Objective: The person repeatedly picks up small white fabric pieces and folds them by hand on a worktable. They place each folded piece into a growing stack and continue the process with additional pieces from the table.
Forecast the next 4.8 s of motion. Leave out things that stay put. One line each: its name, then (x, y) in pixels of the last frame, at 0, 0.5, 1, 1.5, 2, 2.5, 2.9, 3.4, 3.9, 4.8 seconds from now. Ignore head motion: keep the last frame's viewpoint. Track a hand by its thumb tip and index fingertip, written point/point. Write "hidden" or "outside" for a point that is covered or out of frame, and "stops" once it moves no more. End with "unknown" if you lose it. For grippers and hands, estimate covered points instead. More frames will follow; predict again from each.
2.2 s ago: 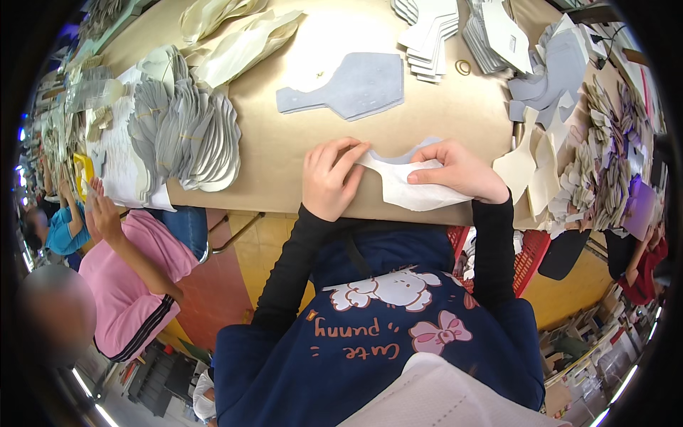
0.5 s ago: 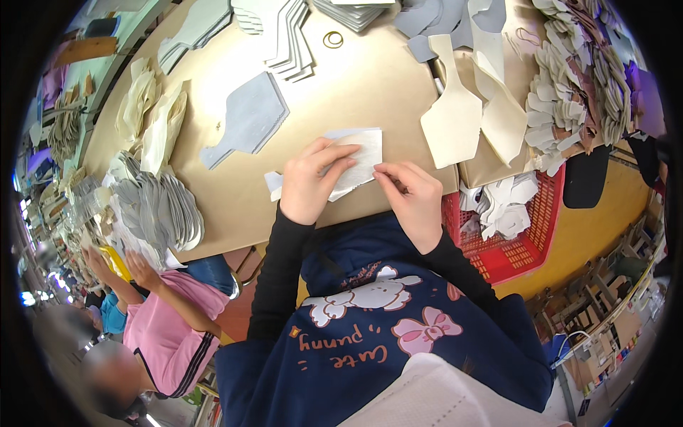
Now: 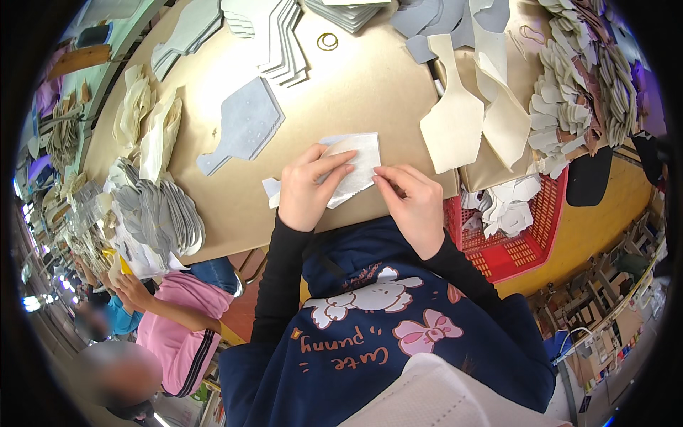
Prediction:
thin white fabric piece: (356, 162) (358, 161) (358, 161) (355, 163) (346, 165) (335, 172) (332, 177) (329, 180) stops
grey paddle-shaped fabric piece: (335, 139) (335, 138) (335, 137) (336, 135) (333, 137) (339, 200) (337, 192) (332, 195) stops
left hand: (349, 169)/(350, 149) (348, 166)/(352, 149) (351, 164)/(355, 146) (348, 165)/(352, 148) (316, 176)/(305, 161) (319, 180)/(307, 157) (302, 189)/(284, 151) (300, 187)/(278, 154) (283, 191)/(256, 161) (277, 189)/(245, 160)
right hand: (379, 180)/(379, 171) (380, 177)/(380, 168) (378, 196)/(374, 171) (364, 185)/(369, 141) (367, 184)/(363, 146) (336, 181)/(327, 143) (334, 193)/(325, 149) (342, 200)/(323, 166) (340, 198)/(322, 164) unknown

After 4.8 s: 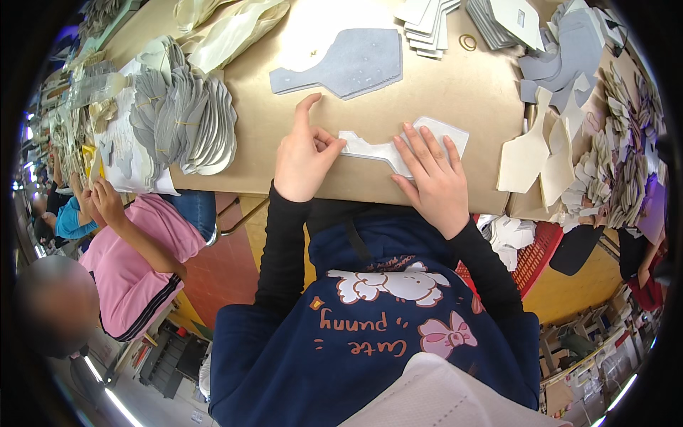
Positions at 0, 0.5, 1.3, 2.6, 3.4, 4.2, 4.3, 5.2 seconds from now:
thin white fabric piece: (393, 154) (411, 152) (403, 162) (396, 170) (401, 163) hidden hidden hidden
grey paddle-shaped fabric piece: (394, 170) (403, 175) (418, 183) (405, 190) (398, 184) (417, 144) (408, 149) outside
left hand: (340, 142)/(317, 99) (375, 174)/(385, 146) (396, 213)/(408, 181) (371, 199)/(381, 162) (338, 186)/(328, 145) (393, 172)/(393, 144) (419, 172)/(418, 151) (362, 53)/(348, 26)

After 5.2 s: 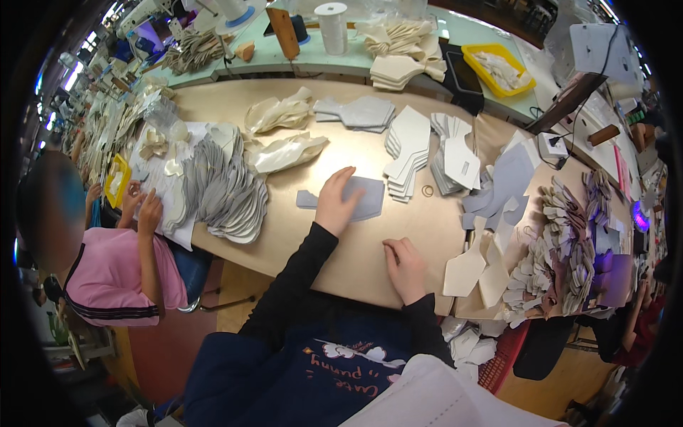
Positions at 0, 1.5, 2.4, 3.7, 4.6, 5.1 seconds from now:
stack of cream cutouts: (464, 269) (464, 269) (461, 265) (446, 266) (418, 255) (420, 264)
cream backing paper cutout: (493, 276) (498, 273) (505, 286) stops
left hand: (359, 193)/(354, 171) (345, 219)/(347, 194) unknown
right hand: (387, 248)/(387, 244) (481, 274)/(491, 264) (456, 272)/(478, 252) (457, 262)/(465, 248) (426, 279)/(424, 263) (438, 267)/(440, 257)

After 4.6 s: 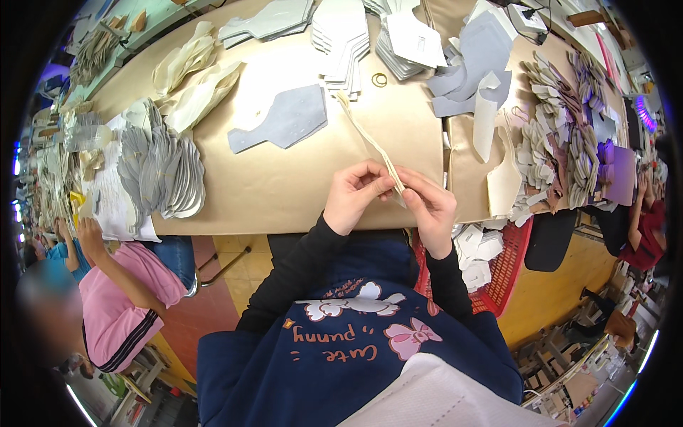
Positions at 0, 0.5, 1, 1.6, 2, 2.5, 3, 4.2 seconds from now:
stack of cream cutouts: (386, 162) (394, 170) (433, 142) stops
thin white fabric piece: hidden (366, 194) (314, 222) (394, 213) (408, 209) (441, 219) (347, 220) (350, 211)
grey paddle-shaped fabric piece: (291, 116) (291, 116) (291, 116) (291, 116) (297, 113) (340, 186) (340, 180) (340, 180)
left hand: (388, 179)/(391, 179) (356, 192)/(363, 195) (296, 210)/(296, 211) (340, 170)/(335, 157) (299, 136)/(298, 114) (348, 214)/(354, 196) (296, 209)/(297, 199) (294, 204)/(297, 191)
right hand: (404, 190)/(396, 170) (417, 170)/(416, 158) (424, 161)/(412, 146) (385, 174)/(366, 177) (422, 163)/(401, 161) (454, 166)/(447, 168) (320, 207)/(327, 217) (312, 189)/(323, 201)

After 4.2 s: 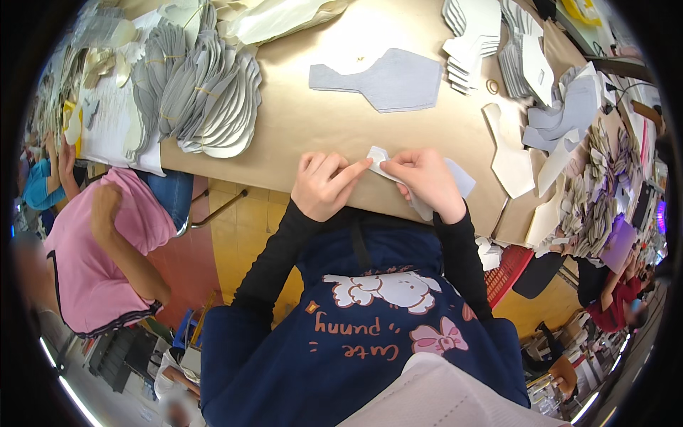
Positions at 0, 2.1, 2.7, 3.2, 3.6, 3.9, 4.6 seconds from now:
thin white fabric piece: (418, 201) (428, 193) (439, 190) (421, 174) (422, 179) (438, 173) (414, 181)
grey paddle-shaped fabric piece: (459, 178) (467, 180) (470, 175) (457, 166) (441, 210) (468, 185) (415, 201)
left hand: (354, 173)/(368, 161) (407, 190)/(422, 181) (419, 187)/(437, 179) (425, 226)/(439, 195) (412, 225)/(426, 205) (380, 184)/(386, 152) (386, 180)/(382, 144)
right hand: (383, 164)/(388, 179) (450, 198)/(456, 171) (458, 191)/(466, 173) (442, 203)/(446, 181) (441, 175)/(441, 148) (393, 195)/(402, 159) (412, 202)/(423, 167)

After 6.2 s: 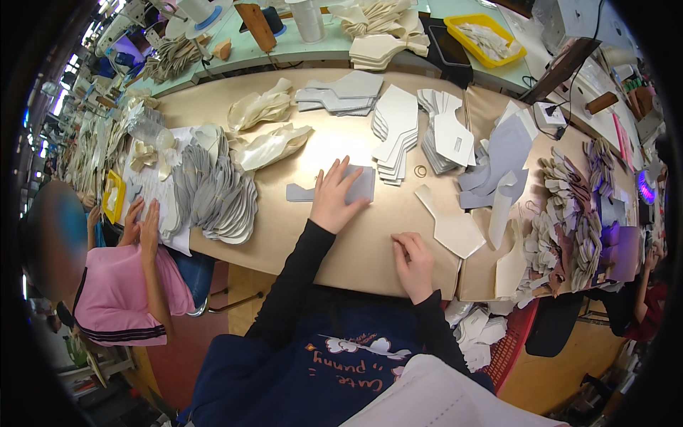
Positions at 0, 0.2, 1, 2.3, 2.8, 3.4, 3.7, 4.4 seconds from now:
grey paddle-shaped fabric piece: (354, 185) (351, 186) (370, 240) (378, 238) stops
left hand: (364, 195)/(357, 168) (357, 207)/(352, 180) (358, 257)/(365, 239) (389, 276)/(401, 259) (434, 265)/(447, 246) stops
right hand: (397, 245)/(395, 238) (393, 244)/(391, 237) (403, 212)/(401, 200) (466, 230)/(475, 217) (467, 231)/(474, 220) (465, 237)/(469, 227) (466, 234)/(473, 221) (470, 228)/(474, 221)

